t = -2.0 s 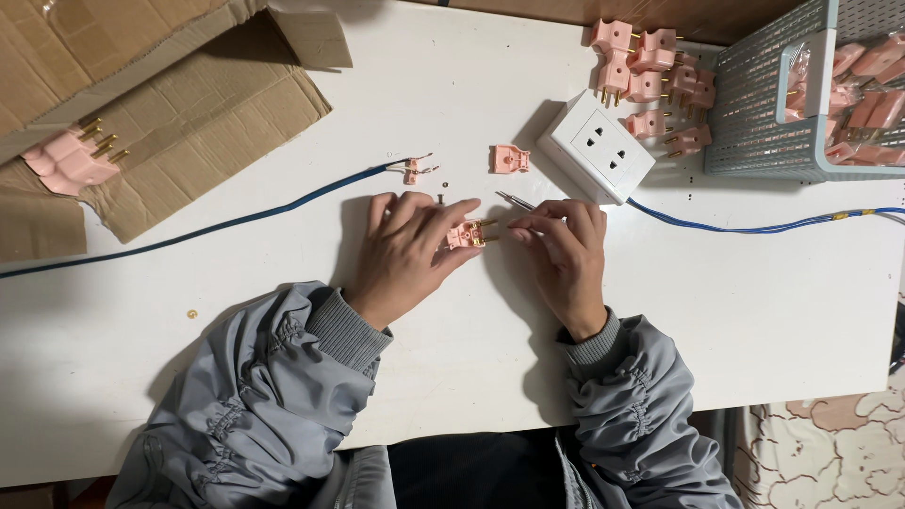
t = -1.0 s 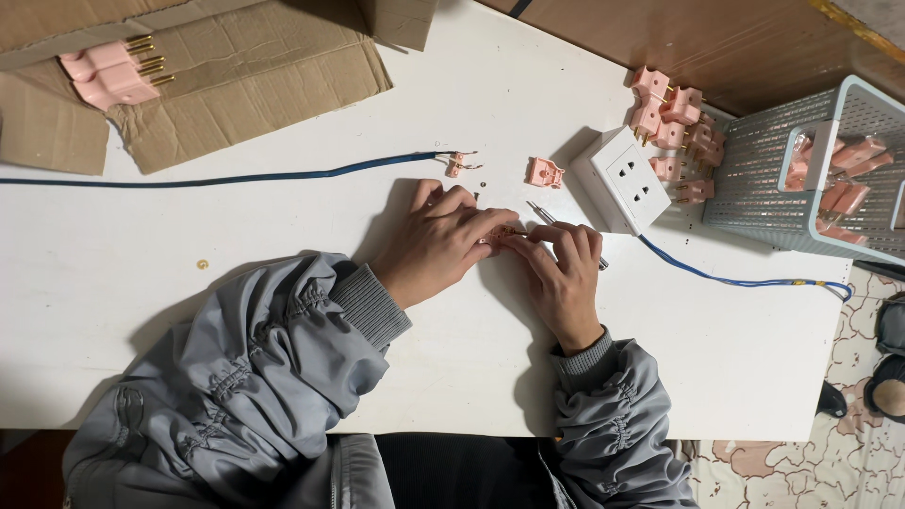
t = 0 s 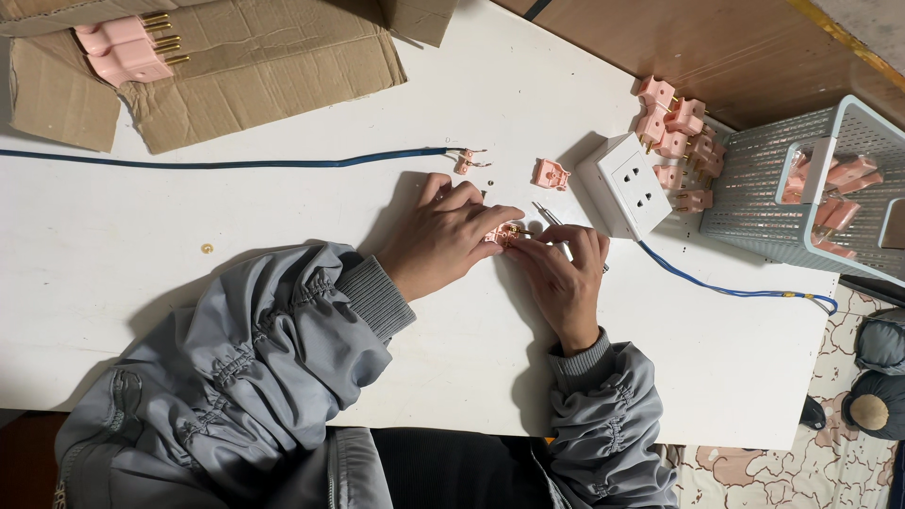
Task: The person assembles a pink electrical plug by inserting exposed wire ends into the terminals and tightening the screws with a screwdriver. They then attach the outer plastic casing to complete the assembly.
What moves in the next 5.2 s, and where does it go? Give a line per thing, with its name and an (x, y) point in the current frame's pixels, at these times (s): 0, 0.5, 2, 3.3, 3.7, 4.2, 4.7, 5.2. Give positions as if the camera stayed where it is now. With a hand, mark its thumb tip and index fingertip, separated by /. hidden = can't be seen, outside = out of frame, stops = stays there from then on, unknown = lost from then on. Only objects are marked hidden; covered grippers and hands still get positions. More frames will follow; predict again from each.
left hand: (497, 249)/(519, 214) (493, 247)/(519, 213) (516, 255)/(520, 219) (491, 246)/(518, 216) stops

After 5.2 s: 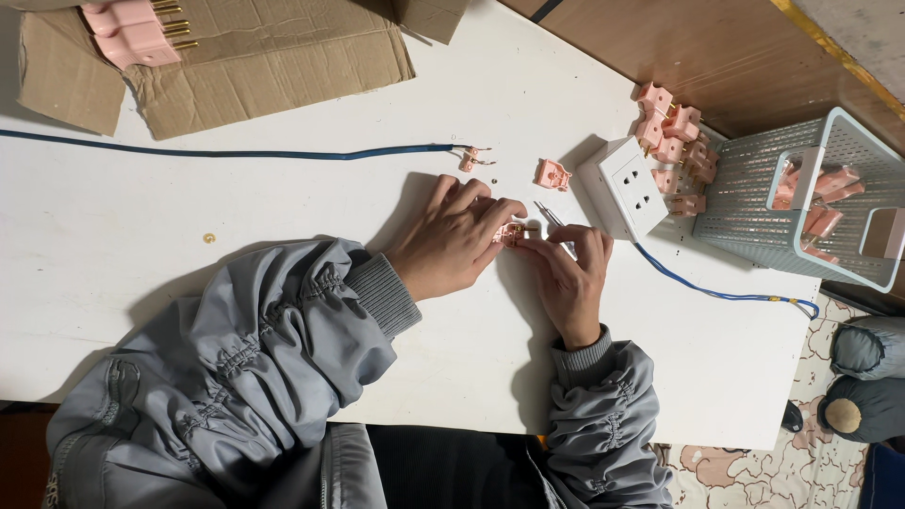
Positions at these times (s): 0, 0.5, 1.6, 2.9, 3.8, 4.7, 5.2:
clear-handled screwdriver: (554, 221) (554, 221) (554, 221) (583, 244) (637, 242) (588, 254) (581, 255)
left hand: (497, 244)/(517, 216) (497, 244)/(517, 218) (496, 243)/(519, 218) (501, 251)/(520, 220) (517, 252)/(508, 231) (522, 253)/(508, 241) (527, 254)/(511, 241)
right hand: (523, 243)/(523, 239) (524, 244)/(526, 240) (525, 246)/(525, 238) (574, 245)/(587, 238) (622, 254)/(646, 261) (582, 259)/(612, 221) (565, 264)/(592, 237)

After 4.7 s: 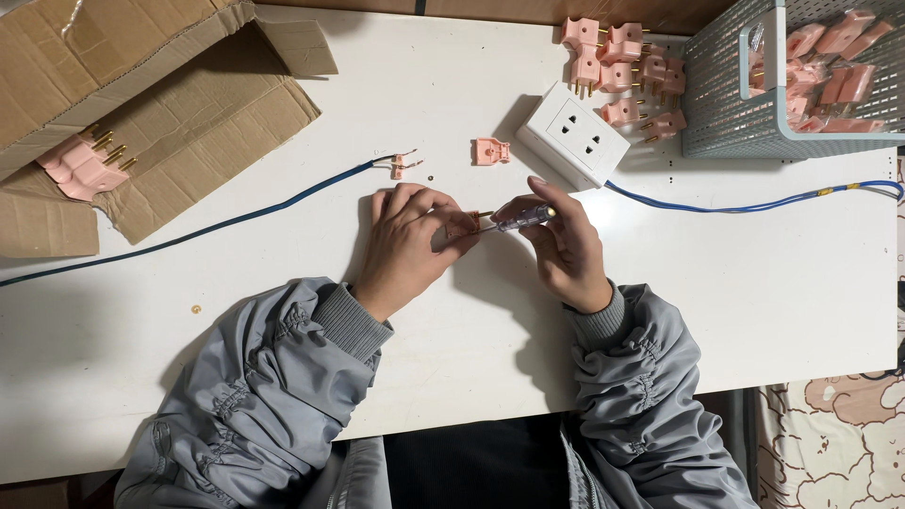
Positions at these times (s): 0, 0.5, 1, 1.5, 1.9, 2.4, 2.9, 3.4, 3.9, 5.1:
clear-handled screwdriver: (518, 222) (507, 226) (495, 229) (497, 228) (500, 226) (503, 227) (582, 185) (546, 196) stops
small pink cable clamp: (397, 167) (397, 167) (397, 167) (397, 167) (397, 167) (397, 167) (397, 167) (400, 170) (409, 167) (460, 222)
left hand: (479, 238)/(464, 230) (482, 238)/(463, 230) (480, 233)/(464, 223) (481, 240)/(467, 211) (482, 240)/(467, 217) (480, 241)/(469, 215) (455, 218)/(446, 202) (402, 185)/(387, 157) (412, 188)/(401, 147) (485, 241)/(474, 207)
right hand: (527, 227)/(534, 181) (511, 237)/(514, 205) (492, 236)/(484, 209) (500, 248)/(503, 207) (510, 236)/(502, 199) (496, 242)/(506, 203) (583, 192)/(609, 190) (553, 209)/(558, 192) (550, 209)/(553, 193) (545, 207)/(546, 192)

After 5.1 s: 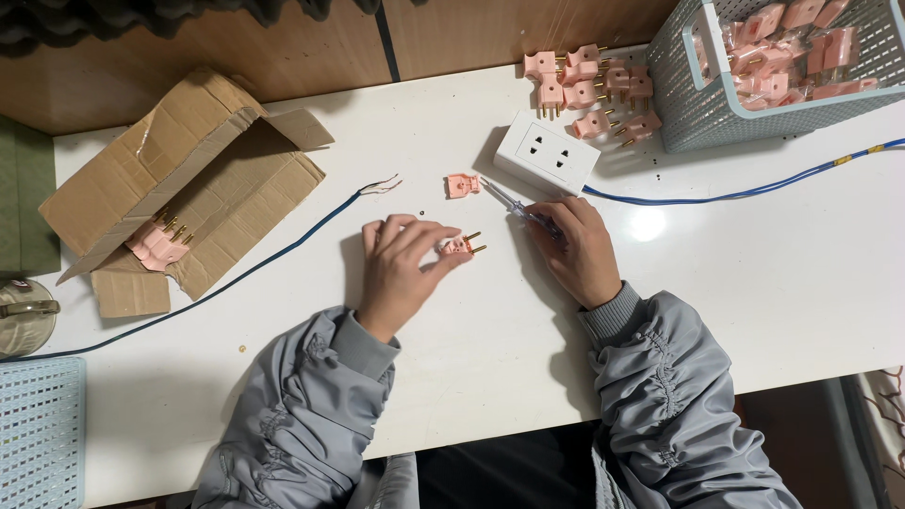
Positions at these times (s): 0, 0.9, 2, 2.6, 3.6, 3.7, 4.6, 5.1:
clear-handled screwdriver: (523, 211) (529, 206) (494, 230) (494, 230) (472, 240) stops
left hand: (472, 261)/(458, 232) (469, 258)/(460, 241) (471, 259)/(449, 257) stops
right hand: (531, 223)/(529, 208) (538, 222)/(541, 206) (497, 235)/(500, 212) (495, 236)/(498, 211) (476, 242)/(472, 227) (475, 241)/(464, 225) (476, 239)/(468, 214) (484, 230)/(469, 206)

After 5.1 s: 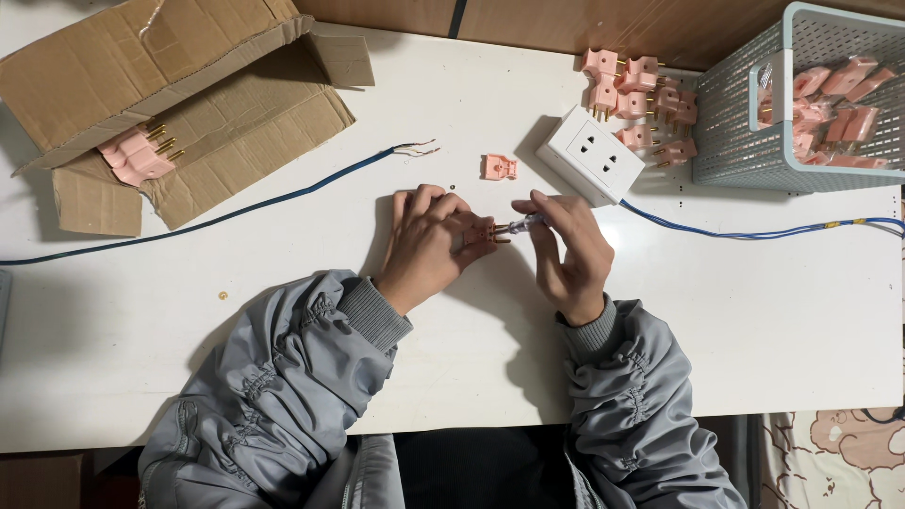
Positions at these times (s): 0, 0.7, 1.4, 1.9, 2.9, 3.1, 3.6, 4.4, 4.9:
pink plug cover: (499, 167) (499, 167) (499, 167) (499, 167) (499, 167) (499, 167) (504, 166) (522, 215) (481, 229)
clear-handled screwdriver: (519, 225) (531, 229) (530, 230) (535, 224) (550, 241) (590, 215) (565, 212) (563, 203) (563, 203)
left hand: (497, 247)/(477, 237) (496, 248)/(481, 232) (498, 248)/(485, 229) (495, 249)/(483, 231) (495, 249)/(486, 224) (497, 243)/(489, 187) (505, 181)/(507, 156) (481, 238)/(476, 197) (468, 250)/(471, 177)
right hand: (535, 220)/(531, 191) (523, 221)/(524, 208) (520, 225)/(523, 201) (537, 214)/(537, 190) (546, 235)/(549, 224) (597, 223)/(603, 221) (569, 220)/(575, 207) (525, 230)/(531, 193) (490, 245)/(484, 214)

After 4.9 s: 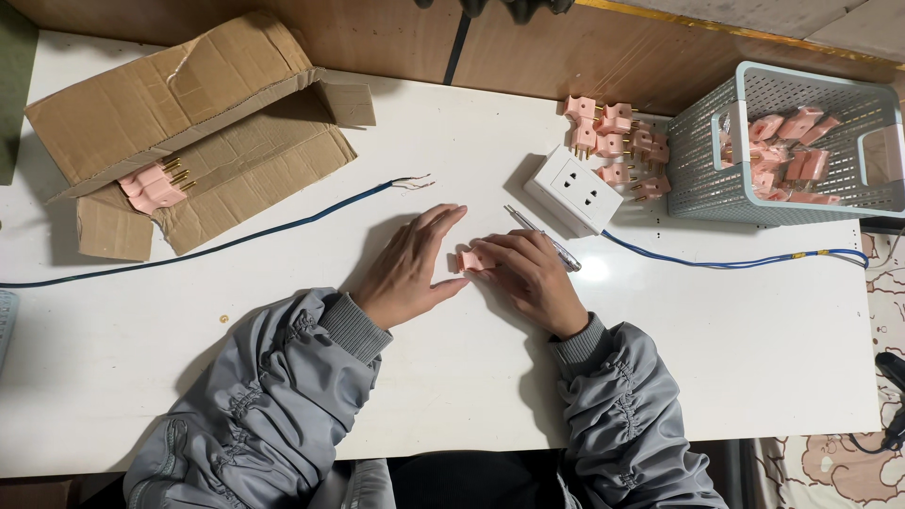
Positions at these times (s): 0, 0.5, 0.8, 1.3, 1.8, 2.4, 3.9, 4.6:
pink plug base with brass prongs: (472, 264) (469, 265) (475, 269) (477, 275) (476, 277) (508, 240) (485, 285) (488, 287)
pink plug cover: (474, 257) (468, 259) (476, 263) (480, 269) (479, 271) (515, 236) (495, 281) (497, 283)
left hand: (461, 278)/(464, 210) (460, 268)/(475, 222) (466, 272)/(473, 235) (472, 272)/(469, 265) (472, 269)/(466, 269) (466, 220)/(446, 215) (482, 260)/(486, 256) (480, 295)/(477, 282)
right hand: (482, 273)/(476, 244) (480, 276)/(476, 251) (485, 274)/(481, 254) (485, 278)/(482, 258) (485, 282)/(482, 263) (520, 249)/(524, 224) (500, 286)/(499, 270) (507, 287)/(505, 280)

